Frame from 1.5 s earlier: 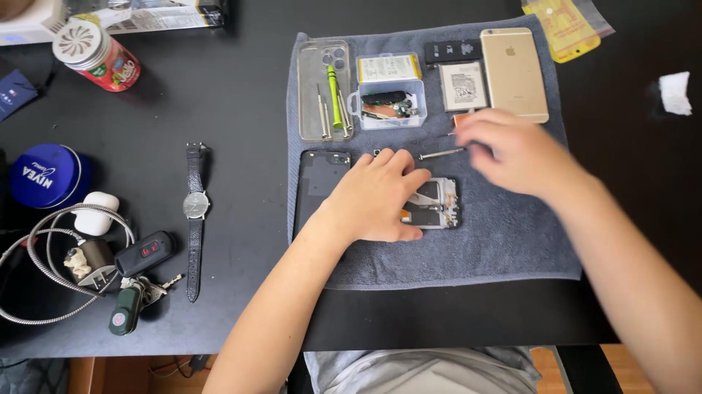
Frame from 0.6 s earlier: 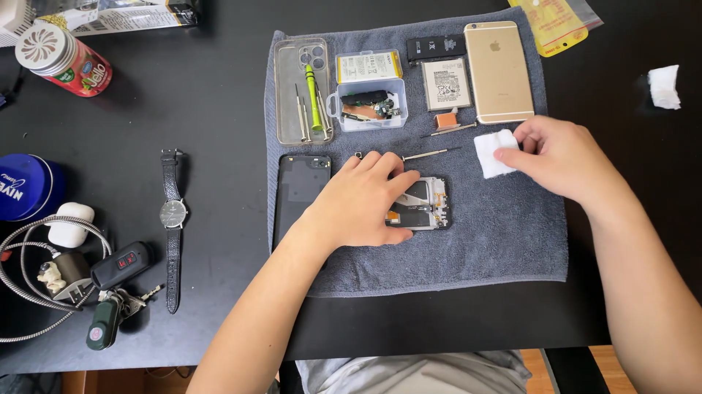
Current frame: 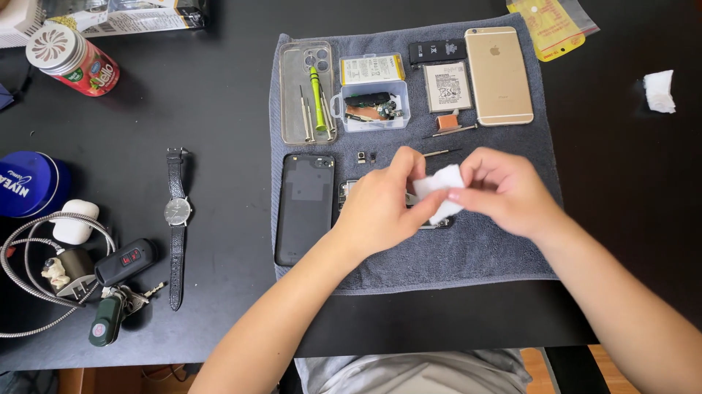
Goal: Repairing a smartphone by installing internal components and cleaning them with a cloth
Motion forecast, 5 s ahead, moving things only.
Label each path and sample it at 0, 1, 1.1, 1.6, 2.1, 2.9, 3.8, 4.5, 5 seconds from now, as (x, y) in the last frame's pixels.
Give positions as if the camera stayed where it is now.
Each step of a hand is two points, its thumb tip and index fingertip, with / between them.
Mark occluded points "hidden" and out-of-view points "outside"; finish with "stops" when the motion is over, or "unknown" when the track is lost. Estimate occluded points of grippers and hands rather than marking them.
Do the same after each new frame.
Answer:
small white cleaning cloth: (440, 192) (442, 202) (447, 197) (465, 190) (466, 190) (453, 178) (441, 196) (452, 197) (442, 189)
left hand: (440, 201)/(419, 180) (441, 205)/(431, 187) (448, 219)/(445, 175) (442, 201)/(449, 190) (435, 208)/(442, 194) (415, 203)/(420, 180) (423, 235)/(417, 183) stops
right hand: (453, 197)/(459, 191) (442, 217)/(450, 203) (446, 214)/(451, 197) (450, 211)/(456, 181) (463, 199)/(466, 185) (462, 182)/(453, 182) (456, 189)/(443, 195) (446, 195)/(439, 195) (448, 185)/(441, 189)

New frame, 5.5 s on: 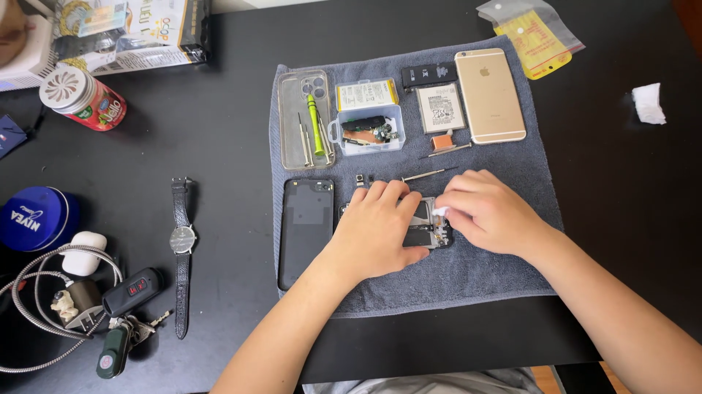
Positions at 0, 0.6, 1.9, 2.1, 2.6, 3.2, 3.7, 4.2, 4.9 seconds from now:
small white cleaning cloth: (441, 211) (441, 207) (442, 214) (442, 213) (443, 222) (446, 226) (441, 240) (442, 229) (443, 223)
right hand: (446, 207)/(441, 214) (447, 202)/(442, 209) (447, 209)/(441, 215) (448, 206)/(441, 213) (449, 215)/(453, 228) (453, 220)/(451, 233) (449, 231)/(454, 246) (447, 224)/(449, 235) (449, 216)/(454, 228)

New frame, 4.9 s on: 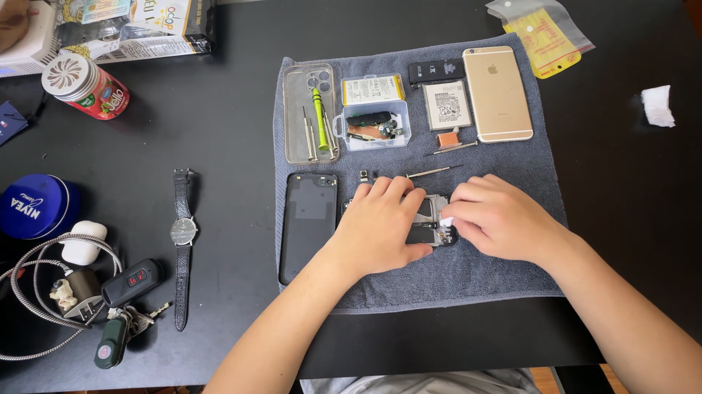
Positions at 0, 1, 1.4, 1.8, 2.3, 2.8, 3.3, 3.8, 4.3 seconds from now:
small white cleaning cloth: (446, 221) (449, 206) (450, 206) (449, 212) (450, 207) (448, 215) (451, 213) (451, 212) (462, 201)
right hand: (453, 214)/(458, 226) (456, 204)/(449, 208) (458, 204)/(452, 208) (457, 208)/(453, 215) (459, 206)/(451, 210) (457, 211)/(451, 217) (457, 210)/(454, 217) (460, 209)/(456, 216) (466, 200)/(456, 203)

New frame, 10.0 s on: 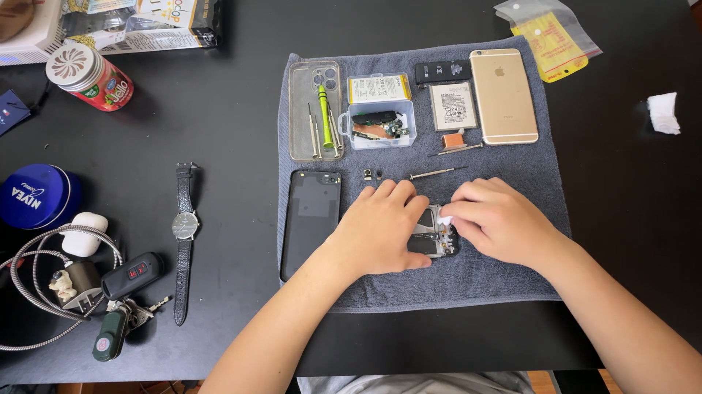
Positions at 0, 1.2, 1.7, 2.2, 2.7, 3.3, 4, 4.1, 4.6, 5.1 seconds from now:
small white cleaning cloth: (444, 220) (445, 225) (447, 222) (446, 218) (448, 225) (444, 216) (446, 221) (449, 222) (450, 235) (448, 231)
right hand: (453, 214)/(449, 222) (454, 220)/(450, 228) (453, 218)/(450, 226) (455, 215)/(450, 220) (456, 220)/(449, 226) (455, 213)/(447, 216) (455, 218)/(451, 223) (455, 220)/(451, 225) (455, 232)/(452, 240) (455, 226)/(452, 236)

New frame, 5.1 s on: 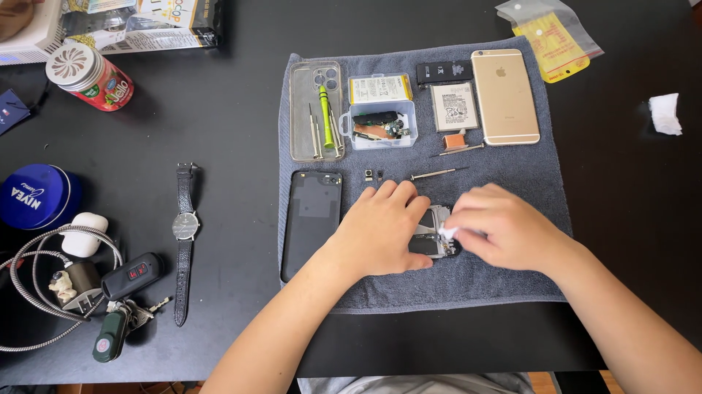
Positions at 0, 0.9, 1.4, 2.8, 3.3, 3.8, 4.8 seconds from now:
small white cleaning cloth: (449, 232) (446, 220) stops
right hand: (457, 227)/(453, 236) (454, 214)/(450, 221) (455, 213)/(451, 220) (459, 214)/(451, 219) (458, 218)/(450, 223) stops

